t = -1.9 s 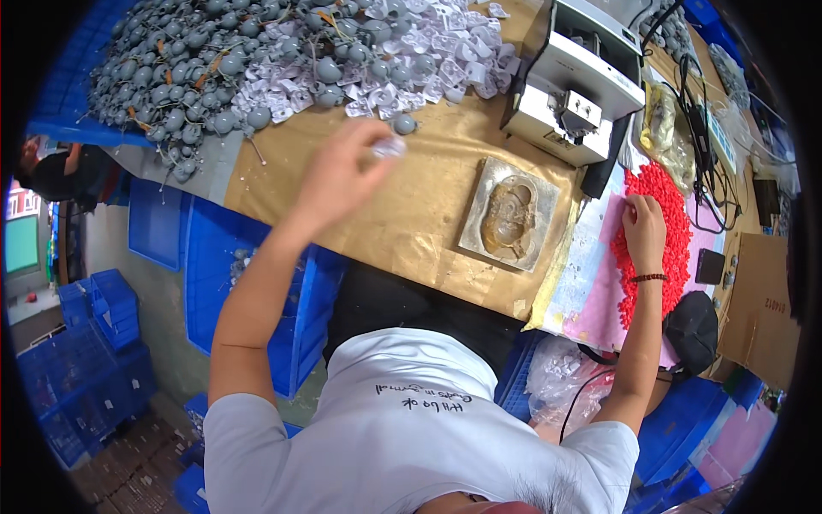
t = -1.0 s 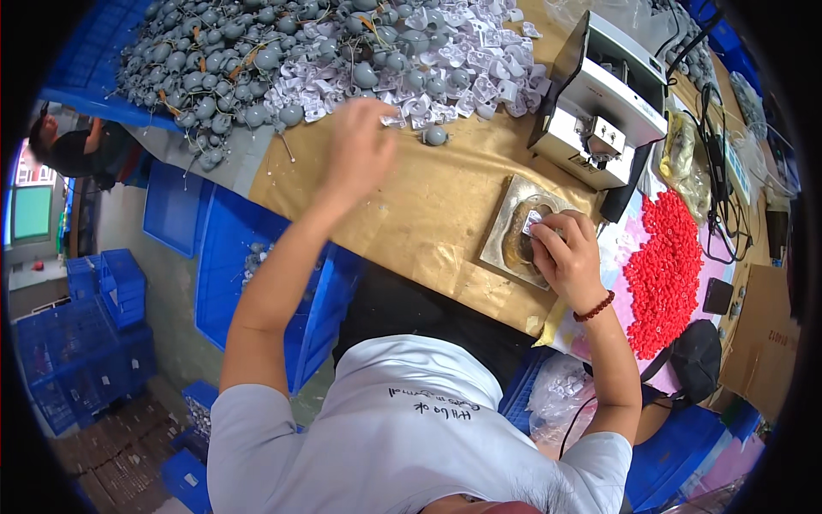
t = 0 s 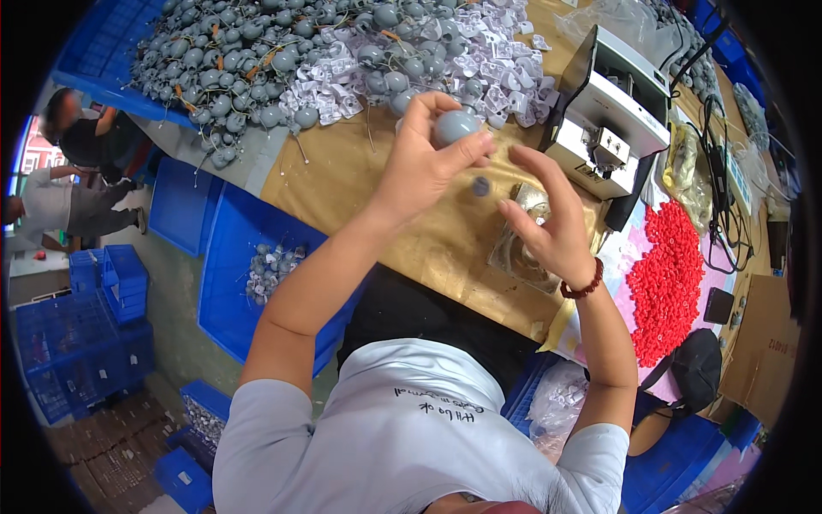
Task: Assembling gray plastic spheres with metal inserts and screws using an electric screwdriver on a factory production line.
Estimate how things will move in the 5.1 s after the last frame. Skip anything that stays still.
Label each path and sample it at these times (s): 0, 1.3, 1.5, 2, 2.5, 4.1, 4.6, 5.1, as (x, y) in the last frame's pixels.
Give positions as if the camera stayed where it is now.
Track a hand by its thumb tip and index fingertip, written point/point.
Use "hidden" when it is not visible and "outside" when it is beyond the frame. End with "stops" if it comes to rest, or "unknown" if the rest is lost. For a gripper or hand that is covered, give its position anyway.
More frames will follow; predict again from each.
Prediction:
gray sphere pair with cord: (456, 130) (542, 161) (526, 154) (504, 257) (519, 256) (511, 209) (556, 231) (550, 222)
left hand: (481, 140)/(457, 107) (556, 203)/(562, 140) (527, 187)/(548, 141) (515, 269)/(539, 220) (508, 287)/(530, 257) (525, 268)/(543, 236) (524, 248)/(541, 236) (524, 248)/(533, 239)
right hand: (505, 201)/(513, 156) (586, 190)/(584, 163) (566, 181)/(561, 154) (547, 223)/(547, 208) (549, 256)/(546, 239) (593, 264)/(594, 237) (586, 260)/(597, 240) (549, 235)/(559, 225)

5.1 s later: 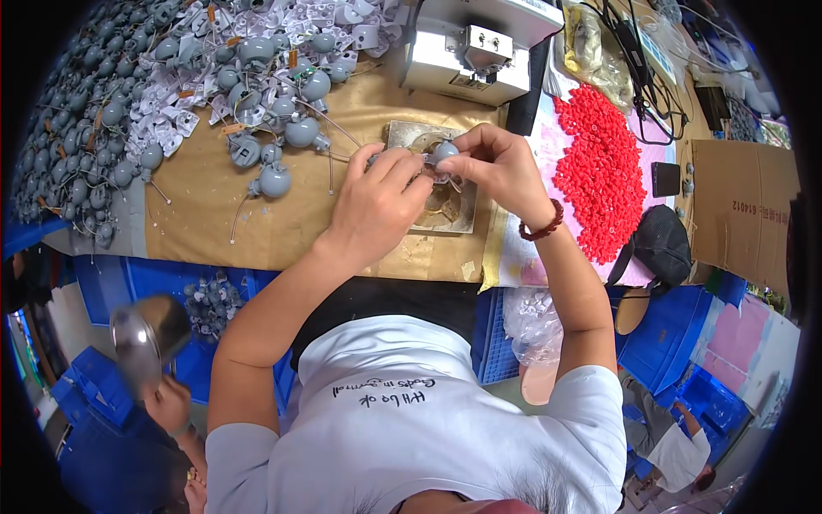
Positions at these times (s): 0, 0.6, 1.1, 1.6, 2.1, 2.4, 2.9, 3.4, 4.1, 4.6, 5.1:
white plastic insert: (429, 167) (444, 173) (444, 171) (442, 172) (441, 173) (444, 177) (440, 175) (436, 173) (295, 285) (201, 376) hidden
gray sphere pair with cord: (434, 157) (441, 151) (442, 150) (441, 152) hidden hidden hidden (436, 153) (452, 170) (193, 350) hidden
black electric screwdriver: (529, 90) (529, 90) (611, 61) (520, 16) (573, 65) (586, 74) (558, 104) (587, 72) (533, 68) stops
stainless steel mug: (157, 328) (157, 328) (157, 328) (157, 328) (157, 328) (157, 328) (157, 328) (157, 328) (157, 328) (157, 328) (156, 226)
steel mug lid with knob: (132, 347) (132, 347) (132, 347) (132, 347) (132, 347) (132, 347) (132, 347) (132, 347) (132, 347) (132, 347) (140, 218)
left hand: (417, 194)/(423, 180) (430, 181)/(443, 149) (429, 179)/(440, 152) (430, 179)/(436, 156) (433, 178)/(430, 154) (429, 177)/(436, 154) (429, 180)/(432, 156) (425, 176)/(428, 144) (441, 190)/(452, 161) (207, 363)/(177, 330) (141, 226)/(125, 200)
right hand: (443, 168)/(452, 153) (507, 108)/(525, 85) (577, 46)/(607, 37) outside (459, 93)/(499, 59) (458, 109)/(496, 76) (446, 148)/(487, 79) (536, 68)/(549, 56) (489, 118)/(481, 116) (275, 236)/(266, 229) (176, 255)/(182, 252)

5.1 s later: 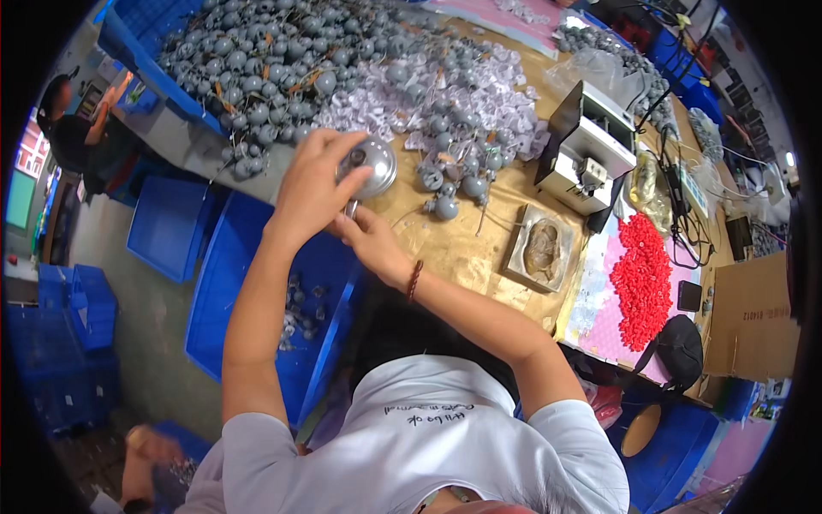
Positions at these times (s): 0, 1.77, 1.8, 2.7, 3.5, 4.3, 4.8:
stainless steel mug: (369, 180) (690, 368) (691, 367) (707, 355) (719, 349) (649, 313) (681, 323)
steel mug lid with knob: (365, 164) (571, 193) (573, 193) (587, 205) (624, 235) (667, 313) (677, 332)
left hand: (353, 172)/(353, 145) (621, 124)/(599, 129) (623, 126)/(601, 130) (633, 154)/(604, 169) (678, 203)/(627, 199) (677, 317)/(694, 314) (692, 336)/(715, 319)
right hand: (336, 219)/(334, 223) (692, 488)/(709, 432) (693, 487)/(709, 431) (699, 488)/(716, 427) (703, 475)/(723, 423) (663, 354)/(653, 369) (687, 371)/(670, 368)

